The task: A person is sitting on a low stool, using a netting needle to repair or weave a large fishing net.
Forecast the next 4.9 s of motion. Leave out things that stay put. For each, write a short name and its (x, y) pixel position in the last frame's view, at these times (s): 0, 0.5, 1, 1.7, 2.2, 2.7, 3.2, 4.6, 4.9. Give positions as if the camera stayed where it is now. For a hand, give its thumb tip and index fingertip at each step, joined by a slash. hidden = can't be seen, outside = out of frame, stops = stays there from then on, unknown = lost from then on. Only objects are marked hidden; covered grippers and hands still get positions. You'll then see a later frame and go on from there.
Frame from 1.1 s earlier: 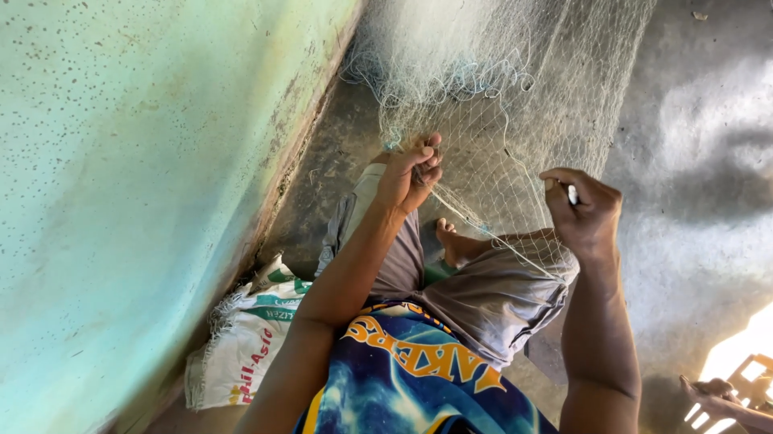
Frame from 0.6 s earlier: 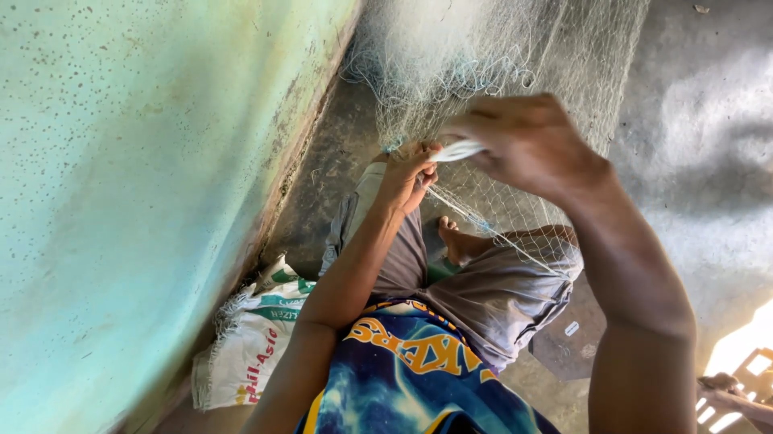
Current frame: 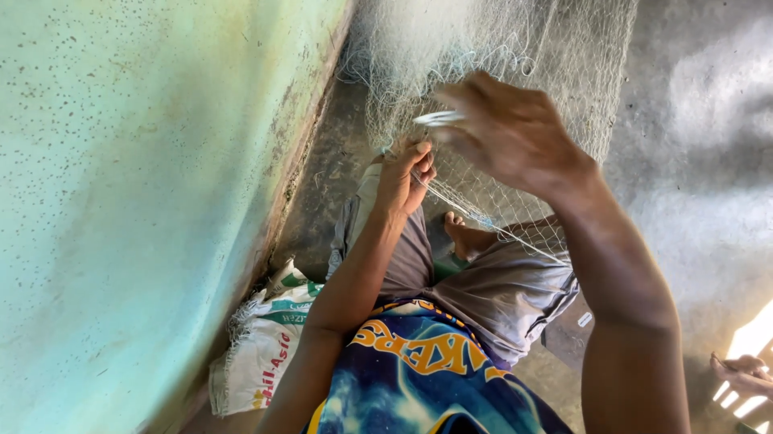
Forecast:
white netting needle: (444, 118) (485, 177) (475, 169) (469, 162) (458, 150) (490, 189) (474, 163) (536, 137) (610, 144)
large white fishing net: (495, 84) (497, 108) (506, 111) (513, 113) (510, 111) (514, 118) (513, 120) (516, 109) (518, 120)
left hand: (428, 146)/(422, 149) (443, 149)/(444, 153) (440, 151)/(430, 156) (438, 151)/(435, 152) (448, 154)/(437, 163) (443, 147)/(434, 156) (440, 150)/(427, 157) stops
right hand: (439, 131)/(446, 104) (482, 189)/(491, 175) (477, 180)/(482, 167) (463, 165)/(474, 157) (453, 150)/(462, 136) (497, 196)/(488, 181) (484, 171)/(479, 158) (529, 137)/(519, 124) (623, 138)/(599, 128)

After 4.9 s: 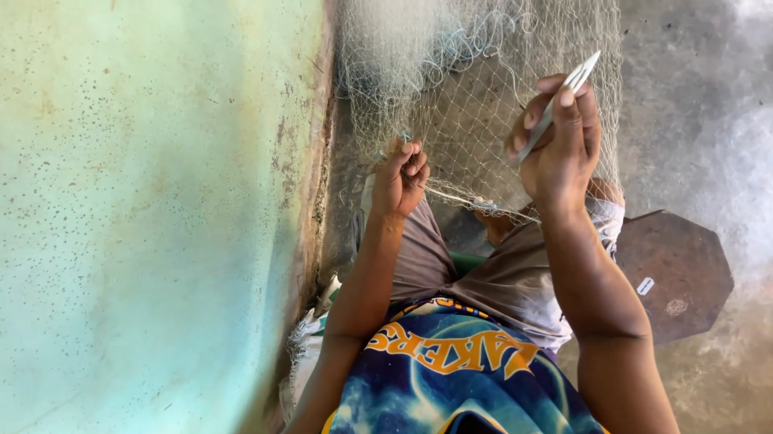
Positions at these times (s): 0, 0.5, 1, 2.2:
white netting needle: (557, 106) (488, 148) (471, 158) (531, 222)
large white fishing net: (481, 99) (492, 99) (488, 103) (486, 114)
left hand: (413, 146)/(399, 158) (419, 139)/(425, 145) (427, 138)/(428, 151) (432, 145)/(430, 159)
right hand: (567, 95)/(541, 91) (469, 155)/(463, 158) (453, 172)/(449, 170) (502, 237)/(495, 233)

